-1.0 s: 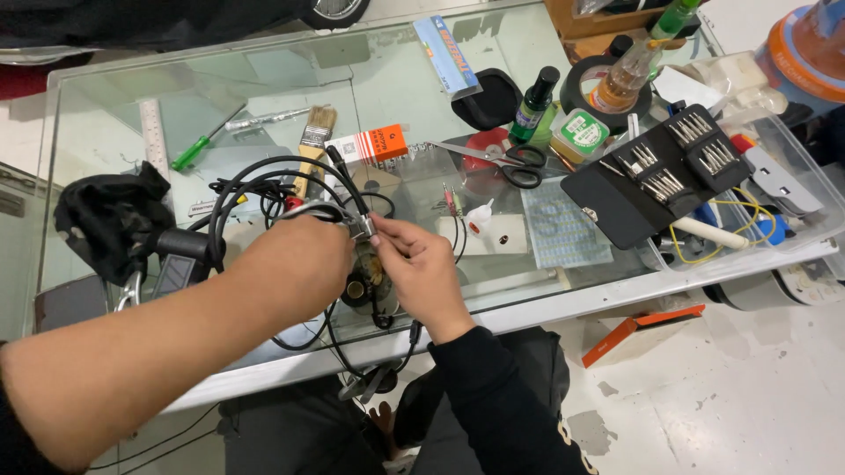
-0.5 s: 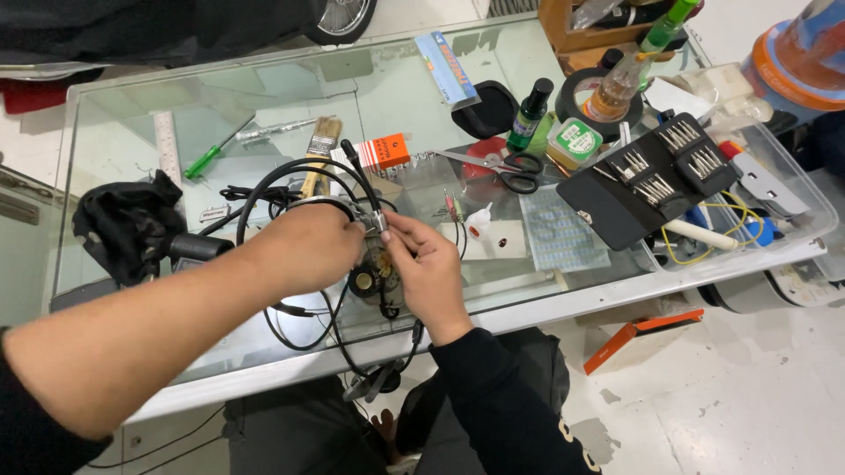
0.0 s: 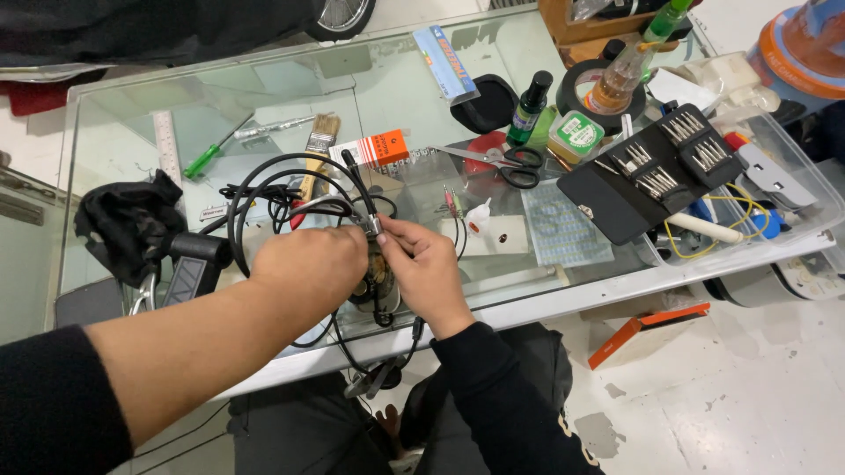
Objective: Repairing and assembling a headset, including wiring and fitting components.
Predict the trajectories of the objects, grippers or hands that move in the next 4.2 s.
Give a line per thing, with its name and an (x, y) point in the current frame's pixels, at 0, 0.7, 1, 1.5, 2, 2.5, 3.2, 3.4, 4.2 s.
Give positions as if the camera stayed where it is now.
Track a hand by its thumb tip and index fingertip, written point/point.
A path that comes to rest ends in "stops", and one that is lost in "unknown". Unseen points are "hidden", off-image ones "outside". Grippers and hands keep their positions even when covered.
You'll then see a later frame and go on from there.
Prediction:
black and silver wired headset: (357, 219) (375, 216) (382, 210) (386, 246) (394, 242) (324, 272) (345, 252) (346, 255) (344, 188)
small black precision screwdriver: hidden hidden (284, 239) (303, 247) (305, 251) (283, 258) hidden hidden (217, 307)
left hand: (337, 249)/(333, 245) (302, 233)/(277, 244) (307, 233)/(312, 225) (332, 251)/(333, 231) (329, 248)/(334, 226) (294, 251)/(314, 231) (322, 255)/(338, 236) (325, 255)/(337, 235) (218, 327)/(229, 323)
right hand: (381, 237)/(379, 215) (400, 222)/(402, 199) (395, 216)/(386, 202) (376, 240)/(371, 229) (414, 239)/(411, 228) (342, 249)/(334, 232) (358, 243)/(347, 236) (358, 243)/(347, 235) (351, 176)/(354, 179)

